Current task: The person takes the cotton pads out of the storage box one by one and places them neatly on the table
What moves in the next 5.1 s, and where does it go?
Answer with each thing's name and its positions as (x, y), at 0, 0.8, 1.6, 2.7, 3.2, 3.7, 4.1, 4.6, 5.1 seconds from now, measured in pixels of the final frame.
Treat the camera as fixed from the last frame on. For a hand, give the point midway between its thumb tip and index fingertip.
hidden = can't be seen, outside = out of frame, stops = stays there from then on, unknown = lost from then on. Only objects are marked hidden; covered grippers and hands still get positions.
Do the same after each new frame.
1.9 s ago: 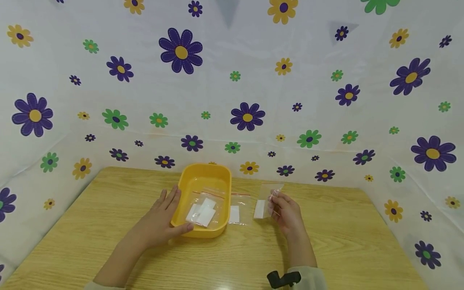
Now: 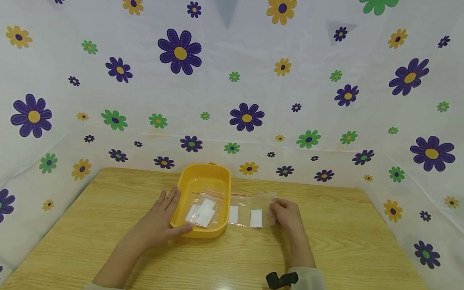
cotton pad in clear zip bag: (209, 213) (209, 213) (209, 213) (209, 213) (204, 214) (200, 211) (202, 211) (201, 207) (191, 208)
right hand: (262, 198) (266, 199) (248, 193) (208, 187) (204, 189) (200, 188) (202, 191) (198, 191) (191, 194)

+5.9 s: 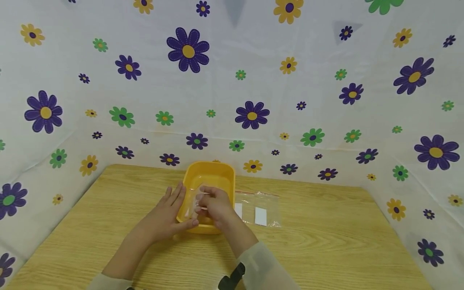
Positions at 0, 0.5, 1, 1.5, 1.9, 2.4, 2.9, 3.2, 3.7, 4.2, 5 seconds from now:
cotton pad in clear zip bag: (198, 202) (200, 197) (210, 196) (219, 197) (225, 197) (231, 198) (238, 197) (243, 197) (250, 196) (261, 196) (280, 195)
right hand: (194, 191) (199, 185) (208, 184) (216, 184) (223, 186) (229, 186) (236, 187) (240, 187) (247, 188) (258, 186) (276, 185)

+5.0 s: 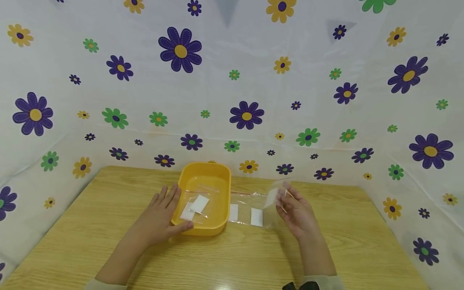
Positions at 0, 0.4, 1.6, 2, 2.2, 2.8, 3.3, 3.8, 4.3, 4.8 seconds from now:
cotton pad in clear zip bag: (276, 196) (284, 195) (289, 199) (290, 200) (290, 200) (290, 204) (291, 208) (292, 209) (293, 210) (290, 213)
right hand: (272, 186) (279, 186) (284, 190) (285, 191) (285, 192) (284, 194) (285, 197) (287, 199) (289, 202) (288, 206)

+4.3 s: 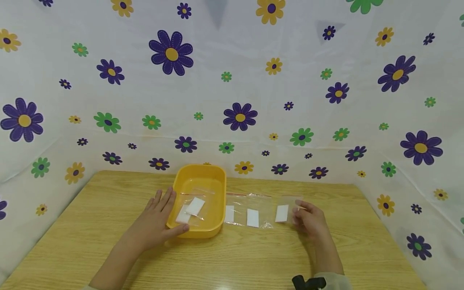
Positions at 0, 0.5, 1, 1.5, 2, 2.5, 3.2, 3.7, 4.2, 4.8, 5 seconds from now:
right hand: (284, 202) (284, 206) (286, 206) (287, 203) (281, 195) (271, 191) (249, 197) (235, 200) (213, 202) (198, 194) (197, 190)

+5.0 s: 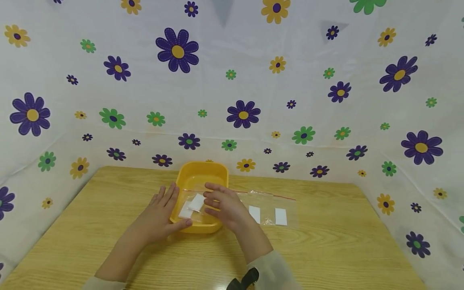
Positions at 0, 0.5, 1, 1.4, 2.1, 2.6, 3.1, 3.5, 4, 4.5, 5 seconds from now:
cotton pad in clear zip bag: (201, 201) (201, 201) (201, 202) (201, 202) (192, 199) (190, 199) (193, 192) (205, 189) (238, 198) (255, 196) (268, 194)
right hand: (200, 186) (200, 185) (204, 184) (203, 186) (197, 186) (191, 189) (189, 185) (202, 183) (231, 189) (251, 187) (263, 185)

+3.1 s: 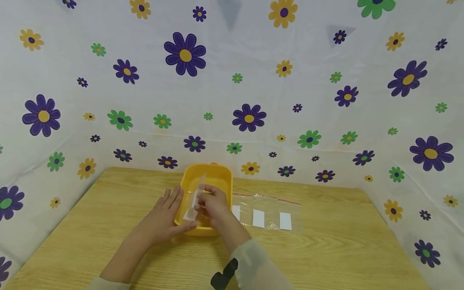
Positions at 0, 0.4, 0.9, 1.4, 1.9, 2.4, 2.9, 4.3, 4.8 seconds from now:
cotton pad in clear zip bag: (198, 194) (210, 191) (242, 201) (260, 199) (273, 198) (284, 195) (294, 194) (305, 199) (309, 199)
right hand: (193, 187) (207, 185) (236, 192) (255, 190) (267, 188) (277, 187) (286, 187) (296, 190) (300, 191)

